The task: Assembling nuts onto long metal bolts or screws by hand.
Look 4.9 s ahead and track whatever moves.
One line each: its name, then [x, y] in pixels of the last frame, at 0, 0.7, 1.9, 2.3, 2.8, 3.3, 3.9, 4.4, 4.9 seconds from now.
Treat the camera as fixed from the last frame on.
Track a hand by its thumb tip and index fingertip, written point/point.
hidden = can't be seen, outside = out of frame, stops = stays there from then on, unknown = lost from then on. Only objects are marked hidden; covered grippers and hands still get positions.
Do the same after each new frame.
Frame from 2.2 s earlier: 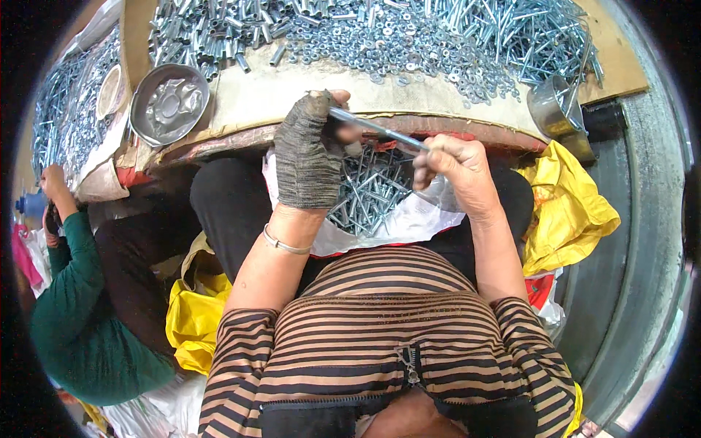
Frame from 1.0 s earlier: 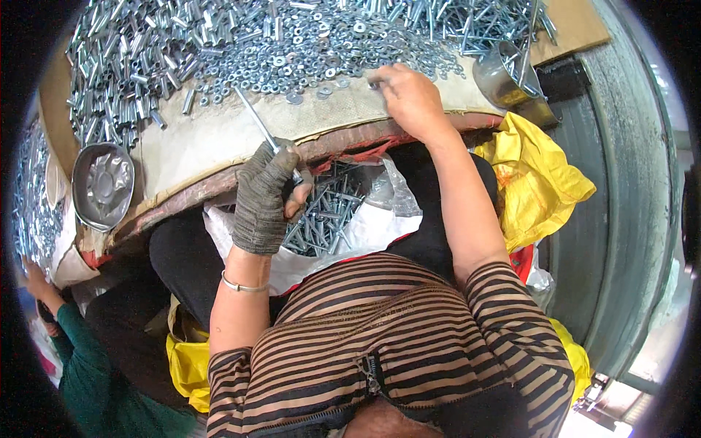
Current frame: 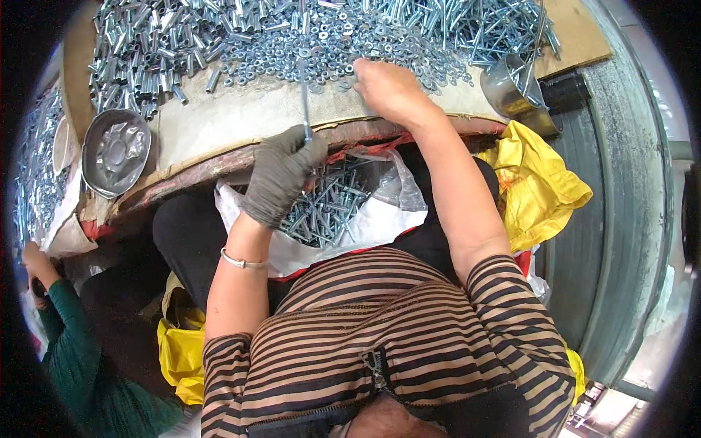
long metal bolt: [307, 123] [349, 141] [358, 134] [362, 143] [373, 137] [355, 113] [370, 122] [272, 122] [363, 121]
short metal sleeve: [309, 140] [332, 159] hidden hidden hidden hidden hidden hidden hidden
small metal washer: [357, 68] [373, 118] hidden hidden hidden hidden hidden hidden hidden
small metal nut: hidden hidden [390, 106] [393, 122] [360, 150] [341, 131] [355, 145] [349, 142] [344, 139]
left hand: [321, 138]/[319, 152] [335, 171]/[329, 162] [341, 168]/[333, 156] [344, 173]/[330, 164] [356, 166]/[349, 157] [342, 152]/[333, 146] [364, 170]/[357, 166] [302, 143]/[288, 136] [337, 158]/[332, 146]
right hand: [356, 85]/[369, 78] [382, 97]/[359, 115] [389, 110]/[389, 102] [394, 114]/[400, 110] [361, 153]/[355, 142] [338, 133]/[330, 128] [354, 148]/[359, 148] [354, 138]/[309, 123] [371, 103]/[354, 113]

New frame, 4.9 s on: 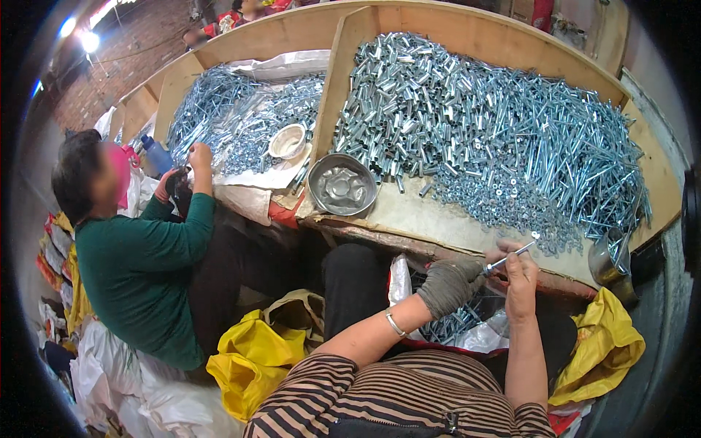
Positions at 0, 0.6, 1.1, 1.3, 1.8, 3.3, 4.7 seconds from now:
long metal bolt: [506, 258] [515, 267] [525, 280] [509, 308] hidden hidden hidden
handful of short metal sleeves: hidden hidden hidden hidden hidden [438, 169] [461, 234]
left hand: [481, 278]/[481, 269] [484, 287]/[479, 279] [499, 296]/[500, 287] [481, 312]/[481, 313] [418, 187]/[409, 181] [444, 150]/[443, 153] [462, 226]/[466, 229]
right hand: [515, 247]/[503, 251] [507, 257]/[507, 272] [514, 279]/[520, 294] [496, 310]/[498, 314] [522, 243]/[525, 241] [540, 263]/[544, 264] [571, 201]/[569, 203]

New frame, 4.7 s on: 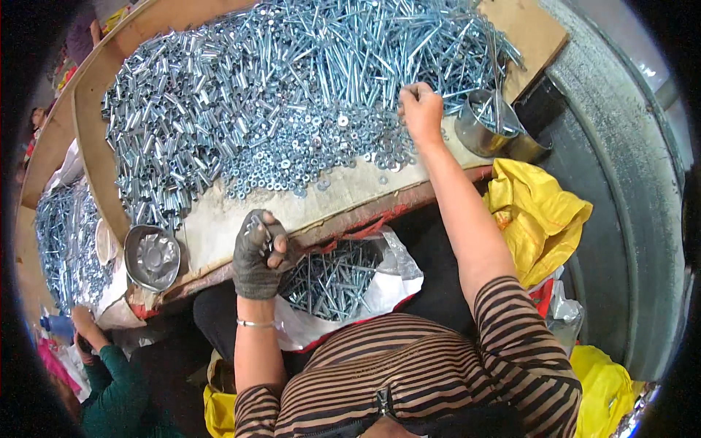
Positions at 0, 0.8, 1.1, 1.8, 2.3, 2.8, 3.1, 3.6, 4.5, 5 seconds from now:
handful of short metal sleeves: [264, 234] [285, 235] [278, 236] [282, 237] [266, 246] [272, 252] [294, 265] [320, 274] [291, 260] [294, 260]
long metal bolt: hidden hidden [411, 116] [359, 202] [302, 247] [305, 253] [296, 247] [299, 230] [263, 215] [267, 212]
left hand: [257, 228]/[268, 221] [281, 231]/[287, 216] [288, 240]/[281, 216] [270, 238]/[274, 213] [266, 244]/[262, 221] [255, 233]/[267, 232] [284, 237]/[298, 242] [321, 254]/[326, 256] [289, 229]/[295, 238] [293, 231]/[297, 234]
right hand: [396, 91]/[396, 95] [412, 82]/[415, 82] [418, 102]/[420, 104] [351, 219]/[358, 211] [340, 269]/[342, 265] [341, 275]/[345, 273] [315, 263]/[324, 256] [346, 189]/[350, 176] [359, 151]/[366, 143] [366, 152]/[370, 145]

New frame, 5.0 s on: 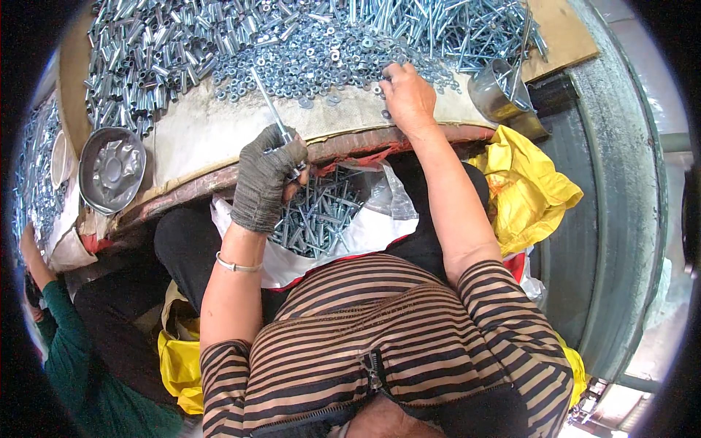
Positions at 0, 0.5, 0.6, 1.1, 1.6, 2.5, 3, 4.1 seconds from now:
long metal bolt: [274, 112] [293, 116] [297, 115] [298, 113] [345, 144] [334, 127] [365, 121] [379, 144]
small metal washer: hidden hidden hidden [388, 108] [377, 124] hidden hidden hidden
left hand: [302, 139]/[303, 144] [318, 152]/[316, 158] [320, 153]/[316, 161] [318, 156]/[312, 161] [313, 176]/[308, 167] [324, 170]/[318, 160] [349, 170]/[342, 158] [344, 173]/[338, 163]
right hand: [381, 82]/[387, 76] [396, 74]/[400, 73] [397, 79]/[402, 77] [384, 116]/[391, 110] [382, 113]/[377, 117] [371, 94]/[367, 92] [345, 146]/[337, 142] [359, 141]/[379, 158]

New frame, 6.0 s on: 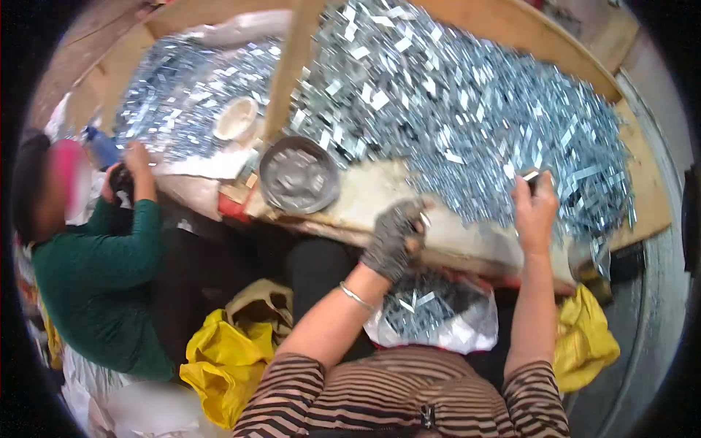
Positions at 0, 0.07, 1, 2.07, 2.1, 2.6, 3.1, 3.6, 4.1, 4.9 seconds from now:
handful of short metal sleeves: [423, 222] [425, 215] [422, 270] [445, 289] [445, 289] hidden hidden hidden hidden hidden
long metal bolt: [530, 176] [523, 199] [434, 258] [456, 235] [455, 234] [454, 237] [466, 269] [471, 264] [469, 230] [488, 271]
small metal washer: hidden hidden hidden hidden hidden [512, 248] [504, 262] [507, 261] hidden hidden
left hand: [421, 213]/[430, 208] [419, 205]/[428, 200] [428, 240]/[442, 247] [468, 270]/[457, 278] [468, 271]/[457, 277] [456, 273]/[446, 273] [447, 291]/[442, 280] [450, 284]/[448, 276] [458, 265]/[448, 255] [466, 299]/[461, 288]
right hand: [521, 181]/[524, 181] [513, 200]/[515, 199] [452, 294]/[476, 263] [518, 250]/[519, 248] [515, 250]/[517, 248] [507, 256]/[515, 254] [507, 255]/[508, 258] [510, 250]/[500, 253] [488, 216]/[494, 214] [518, 258]/[524, 254]

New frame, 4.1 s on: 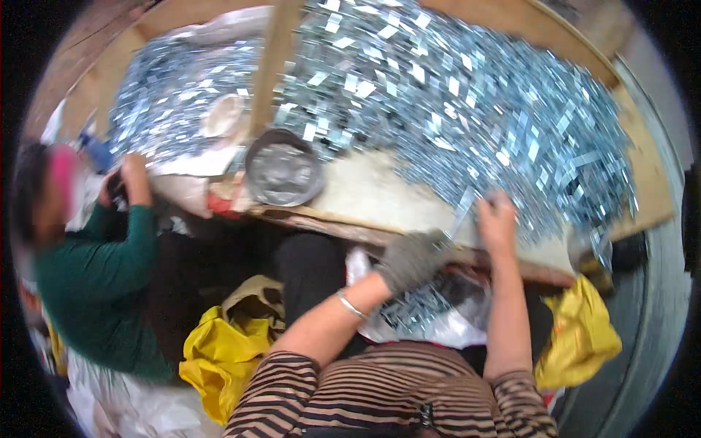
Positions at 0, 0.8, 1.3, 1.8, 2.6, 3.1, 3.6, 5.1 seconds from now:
handful of short metal sleeves: hidden hidden hidden hidden hidden hidden [392, 217] [408, 218]
long metal bolt: [460, 217] [482, 258] [478, 235] [437, 204] [485, 239] [488, 264] [437, 276] hidden
small metal nut: hidden [511, 246] [465, 246] [468, 248] [472, 252] hidden hidden hidden
left hand: [448, 254]/[438, 244] [458, 289]/[453, 277] [457, 265]/[450, 252] [423, 230]/[416, 228] [457, 265]/[450, 257] [462, 282]/[459, 270] [398, 192]/[399, 198] [398, 197]/[417, 206]
right hand: [480, 201]/[486, 199] [511, 245]/[517, 240] [463, 250]/[458, 238] [485, 230]/[450, 216] [480, 233]/[471, 244] [476, 268]/[485, 283] [466, 258]/[473, 260] [529, 232]/[520, 228]

